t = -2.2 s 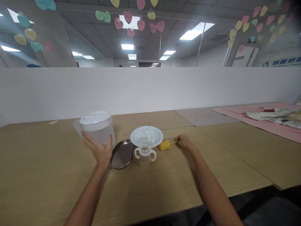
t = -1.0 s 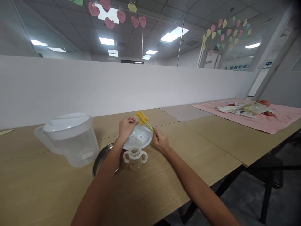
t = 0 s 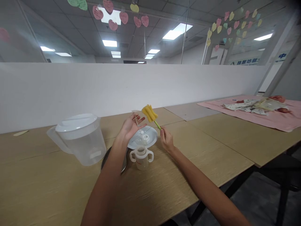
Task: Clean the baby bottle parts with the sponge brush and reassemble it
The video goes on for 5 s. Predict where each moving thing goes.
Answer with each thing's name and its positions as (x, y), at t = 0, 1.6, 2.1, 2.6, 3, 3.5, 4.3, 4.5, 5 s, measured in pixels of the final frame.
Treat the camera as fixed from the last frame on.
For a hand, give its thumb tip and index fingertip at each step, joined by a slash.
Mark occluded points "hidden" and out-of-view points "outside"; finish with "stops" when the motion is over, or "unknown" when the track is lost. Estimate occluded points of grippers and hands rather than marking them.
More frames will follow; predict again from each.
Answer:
yellow sponge brush: (152, 117) (144, 128) (145, 127) (147, 125) (147, 126) (150, 126) (148, 129) (153, 124) (152, 126)
weighted straw with round disc: (136, 119) (118, 161) (113, 160) stops
clear bottle cap: hidden hidden hidden (135, 122) (139, 123) (143, 123) (138, 125) (118, 128) (121, 148)
left hand: (137, 115)/(139, 117) (122, 154)/(120, 151) (142, 138)/(138, 137) (135, 126)/(137, 122) (143, 128)/(146, 115) (145, 129)/(147, 121) (138, 129)/(141, 120) (120, 131)/(119, 120) (122, 147)/(125, 142)
right hand: (161, 131)/(158, 129) (158, 134)/(161, 139) (158, 133)/(161, 138) (159, 132)/(163, 138) (156, 135)/(157, 134) (158, 132)/(158, 135) (156, 133)/(159, 138) (160, 130)/(163, 135) (159, 132)/(163, 137)

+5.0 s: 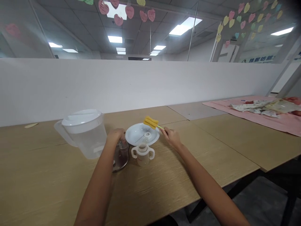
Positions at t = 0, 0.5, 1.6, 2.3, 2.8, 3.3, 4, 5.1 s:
white screw ring: (148, 135) (147, 136) (148, 124) (117, 142) (121, 152) stops
clear silicone nipple: hidden hidden hidden (143, 140) (143, 140) (142, 135) (143, 122) (119, 159)
left hand: (124, 144)/(127, 139) (146, 138)/(147, 138) (148, 127)/(147, 128) (119, 144)/(118, 141) (126, 141)/(121, 140) (142, 139)/(145, 137) (141, 123)/(142, 121) (121, 150)/(117, 152)

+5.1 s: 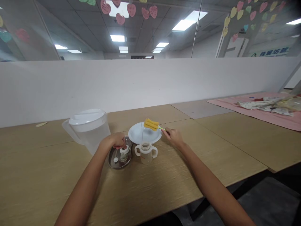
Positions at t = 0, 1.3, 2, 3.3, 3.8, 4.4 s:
yellow sponge brush: (154, 126) (154, 126) (154, 126) (154, 126) (154, 126) (163, 125)
baby bottle with handles: (146, 153) (146, 153) (146, 153) (146, 153) (147, 153) (141, 127)
white screw ring: (125, 149) (123, 159) (121, 152) stops
left hand: (125, 148)/(121, 150) (124, 156)/(121, 156) (120, 149)/(121, 149) (125, 145)/(122, 147) (147, 159)/(153, 145) (148, 135)/(143, 120)
right hand: (162, 131)/(166, 135) (162, 131)/(166, 136) (162, 131)/(166, 136) (162, 131)/(166, 136) (163, 131)/(166, 136) (169, 132)/(168, 135)

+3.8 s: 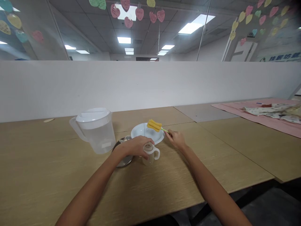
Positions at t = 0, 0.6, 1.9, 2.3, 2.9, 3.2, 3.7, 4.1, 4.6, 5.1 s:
yellow sponge brush: (157, 127) (166, 127) (150, 134) (155, 126) (166, 134) (167, 136) (166, 135) stops
baby bottle with handles: (149, 154) (144, 127) (139, 130) (127, 127) (157, 150) (160, 155) (155, 155) stops
weighted straw with round disc: (118, 156) (118, 156) (118, 156) (118, 156) (118, 156) (118, 156) (118, 156) (117, 152) (126, 122) (138, 123)
thin wire straw brush: (144, 131) (144, 131) (144, 131) (144, 131) (144, 131) (144, 131) (144, 131) (144, 133) (149, 108) (143, 101)
left hand: (149, 159)/(155, 146) (151, 135)/(146, 121) (147, 134)/(153, 131) (132, 128)/(138, 122) (164, 148)/(161, 134) (164, 161)/(165, 143) (123, 146)/(121, 149) (122, 148)/(122, 150) (126, 128)/(128, 128) (144, 127)/(146, 127)
right hand: (165, 133)/(169, 137) (171, 133)/(170, 137) (156, 137)/(157, 136) (166, 132)/(167, 132) (172, 137)/(173, 139) (171, 139)/(173, 140) (158, 127)/(156, 127) (146, 137)/(145, 138) (151, 116)/(149, 111) (143, 113)/(141, 113)

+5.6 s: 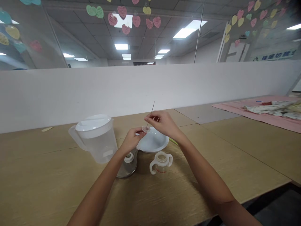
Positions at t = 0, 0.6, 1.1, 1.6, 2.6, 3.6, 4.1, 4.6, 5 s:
weighted straw with round disc: (145, 131) (140, 130) (143, 127) (147, 121) (146, 124) (147, 124) (151, 121) (151, 123) (148, 125)
thin wire straw brush: (150, 115) (147, 121) (146, 125) (148, 117) (154, 138) stops
left hand: (148, 132)/(150, 131) (148, 129)/(149, 131) (147, 130)/(149, 130) (144, 124)/(145, 126) (145, 128)/(147, 125) (142, 128)/(144, 127) (143, 129)/(145, 127) (143, 128)/(146, 129) (147, 126)/(150, 122)
right hand: (146, 119)/(146, 122) (141, 120)/(143, 130) (143, 120)/(145, 128) (150, 112)/(148, 115) (160, 118)/(159, 122) (176, 158)/(153, 163) (180, 157)/(165, 152) unknown

